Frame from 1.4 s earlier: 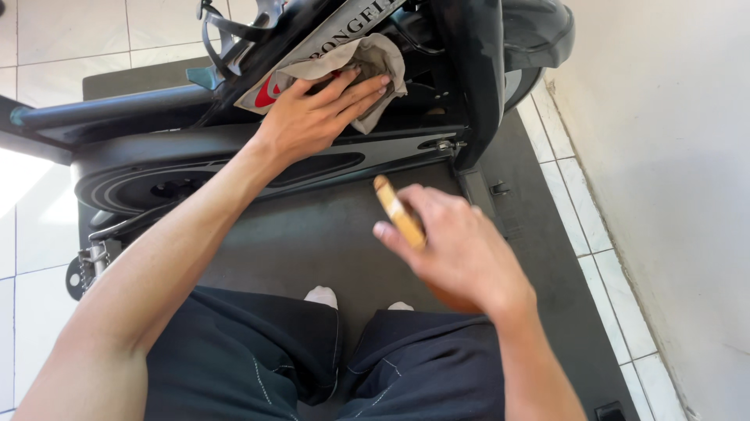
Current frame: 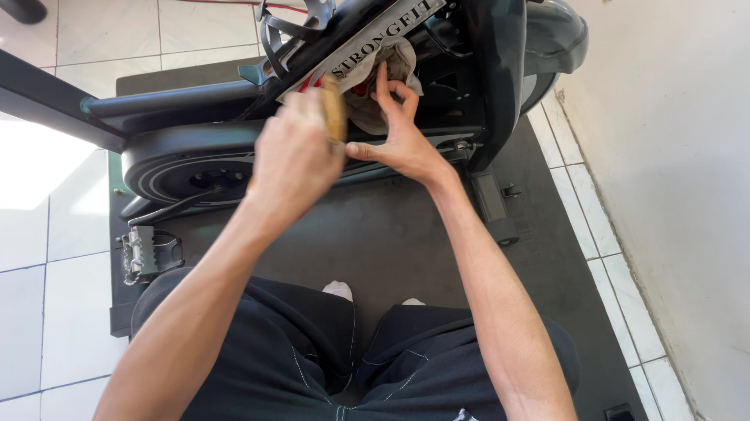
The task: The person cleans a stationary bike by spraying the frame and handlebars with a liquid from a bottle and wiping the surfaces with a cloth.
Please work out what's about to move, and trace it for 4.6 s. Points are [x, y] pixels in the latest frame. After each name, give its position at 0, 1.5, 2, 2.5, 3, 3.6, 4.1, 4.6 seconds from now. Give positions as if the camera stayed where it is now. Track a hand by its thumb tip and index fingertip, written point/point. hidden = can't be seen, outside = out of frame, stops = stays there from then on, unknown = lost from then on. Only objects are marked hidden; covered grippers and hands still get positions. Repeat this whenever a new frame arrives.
grey and orange cleaning cloth: [382, 80] [550, 40] [501, 61] [522, 100] [516, 72] [519, 109] [506, 145] [493, 154]
amber spray bottle with gold top: [322, 134] [325, 224] [327, 232] [321, 226] [356, 233] [343, 230] [341, 231] [330, 225]
left hand: [350, 151]/[322, 110] [354, 182]/[336, 194] [362, 201]/[352, 201] [350, 200]/[345, 196] [385, 221]/[383, 209] [369, 222]/[367, 209] [367, 227]/[366, 213] [355, 224]/[355, 211]
right hand: [351, 154]/[385, 72] [543, 69]/[555, 41] [476, 80]/[462, 65] [476, 115]/[508, 115] [513, 93]/[515, 73] [508, 128]/[536, 114] [507, 155]/[520, 149] [495, 154]/[491, 137]

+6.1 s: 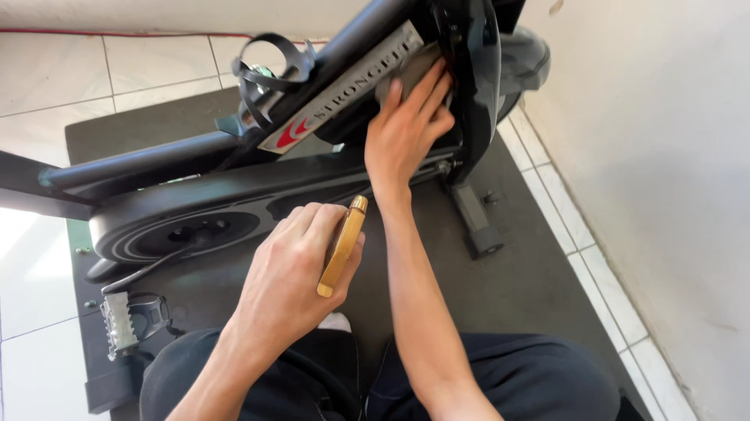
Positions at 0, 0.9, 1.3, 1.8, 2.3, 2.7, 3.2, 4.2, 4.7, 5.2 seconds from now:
grey and orange cleaning cloth: [412, 72] [420, 83] [427, 123] [419, 111] [414, 97] [359, 127] [471, 105] [520, 50] [522, 54] [548, 68]
amber spray bottle with gold top: [336, 260] [349, 237] [345, 241] [336, 240] [315, 244] [304, 246] [330, 251] [344, 256] [335, 251] [319, 251]
left hand: [355, 247]/[347, 235] [367, 236]/[362, 210] [363, 240]/[361, 214] [354, 238]/[349, 212] [337, 235]/[331, 210] [328, 227]/[323, 207] [354, 238]/[347, 224] [367, 244]/[364, 227] [358, 242]/[355, 226] [341, 238]/[340, 224]
right hand: [398, 91]/[438, 71] [413, 119]/[426, 83] [422, 143]/[435, 114] [417, 124]/[441, 90] [398, 127]/[415, 94] [352, 154]/[329, 141] [487, 133]/[500, 116] [498, 60]/[500, 34] [490, 73]/[503, 38] [554, 79]/[542, 69]

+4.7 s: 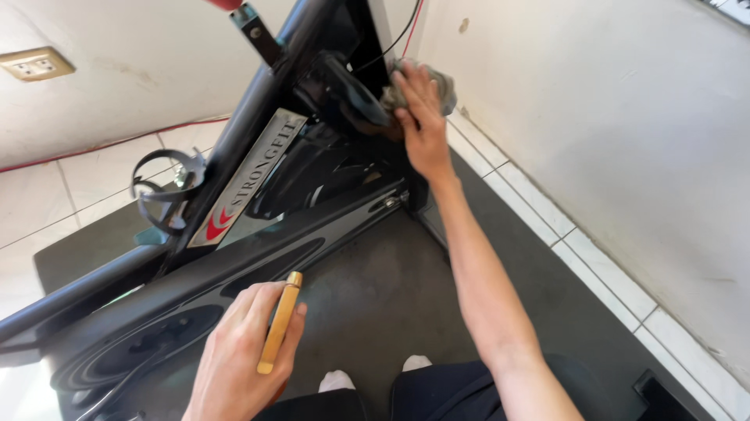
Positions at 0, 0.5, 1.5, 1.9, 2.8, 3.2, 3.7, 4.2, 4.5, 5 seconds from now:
grey and orange cleaning cloth: [422, 91] [460, 90] [457, 232] [437, 231] [433, 237] [368, 247] [349, 256] [338, 258] [332, 260] [276, 318]
amber spray bottle with gold top: [277, 333] [262, 336] [292, 341] [283, 340] outside [234, 410] [247, 382] [274, 419] outside outside
left hand: [299, 316]/[293, 301] [284, 316]/[280, 301] [309, 327]/[300, 317] [298, 335]/[286, 321] outside/[330, 376] [302, 409]/[322, 370] [266, 361]/[276, 349] [285, 385]/[288, 385] [269, 394]/[276, 393] [262, 398]/[265, 396]
right hand: [399, 114]/[400, 81] [468, 99]/[457, 91] [447, 238]/[457, 226] [426, 251]/[419, 234] [435, 240]/[449, 231] [378, 239]/[382, 236] [352, 251]/[358, 243] [274, 315]/[259, 317] [321, 275]/[313, 274] [286, 312]/[285, 319]

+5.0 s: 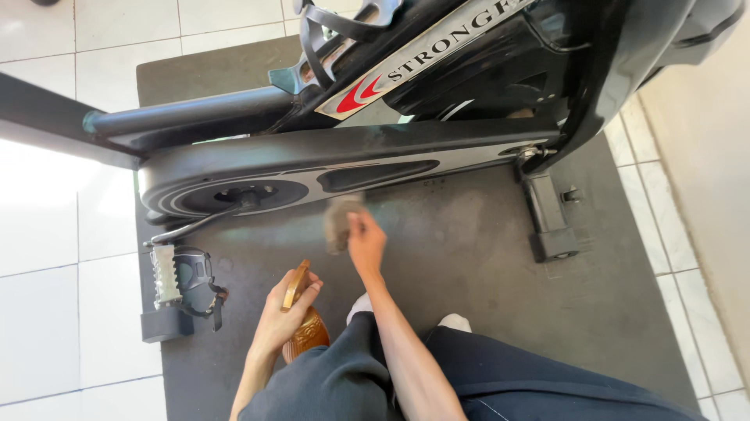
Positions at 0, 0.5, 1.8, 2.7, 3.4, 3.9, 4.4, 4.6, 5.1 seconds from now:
grey and orange cleaning cloth: [342, 223] [403, 173] [403, 163] [344, 182] [322, 268] [315, 284] [318, 288] [288, 263] [257, 192]
amber spray bottle with gold top: [304, 320] [300, 313] [275, 304] [281, 303] [312, 307] [341, 297] [345, 296] [361, 293] [368, 296]
left hand: [317, 293]/[319, 292] [315, 287]/[313, 284] [291, 290]/[291, 282] [296, 287]/[294, 279] [321, 282]/[315, 273] [320, 296]/[307, 265] [321, 277]/[321, 281] [272, 266]/[281, 264] [287, 192]/[233, 189]
right hand: [354, 222]/[350, 227] [391, 186]/[394, 167] [415, 165]/[435, 158] [357, 209]/[346, 181] [324, 308]/[338, 236] [339, 339]/[346, 275] [329, 307]/[344, 273] [355, 283]/[361, 259] [361, 290]/[364, 261]

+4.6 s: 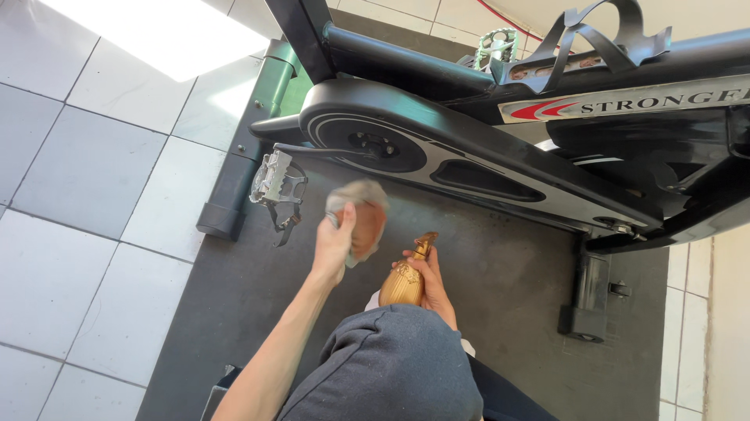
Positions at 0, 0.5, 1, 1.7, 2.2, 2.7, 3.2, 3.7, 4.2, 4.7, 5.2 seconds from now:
grey and orange cleaning cloth: [359, 220] [384, 147] [397, 168] [358, 209] [298, 154] [321, 153] [344, 145] [342, 196] [354, 189] [368, 179] [383, 179]
amber spray bottle with gold top: [405, 277] [408, 284] [415, 282] [413, 274] [404, 260] [417, 262] [419, 268] [416, 268] [418, 278] [422, 273] [432, 267]
left hand: [350, 215]/[348, 219] [404, 160]/[371, 135] [397, 187]/[414, 179] [334, 235]/[345, 205] [291, 182]/[289, 160] [298, 166]/[311, 147] [331, 134]/[333, 135] [334, 208]/[332, 198] [340, 172]/[330, 168] [355, 171]/[354, 173] [399, 187]/[393, 190]

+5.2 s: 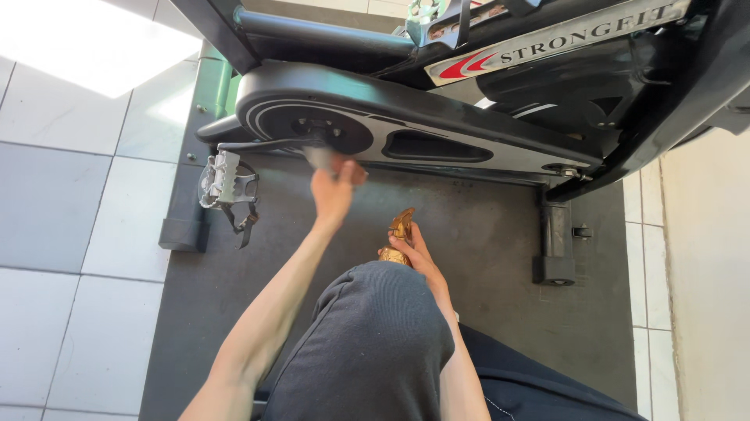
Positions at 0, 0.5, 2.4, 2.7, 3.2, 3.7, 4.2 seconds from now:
grey and orange cleaning cloth: [334, 165] [437, 168] outside hidden hidden hidden hidden
left hand: [352, 171]/[347, 175] [428, 184]/[428, 164] outside unknown
right hand: [382, 248]/[390, 228] [419, 222]/[419, 204] unknown

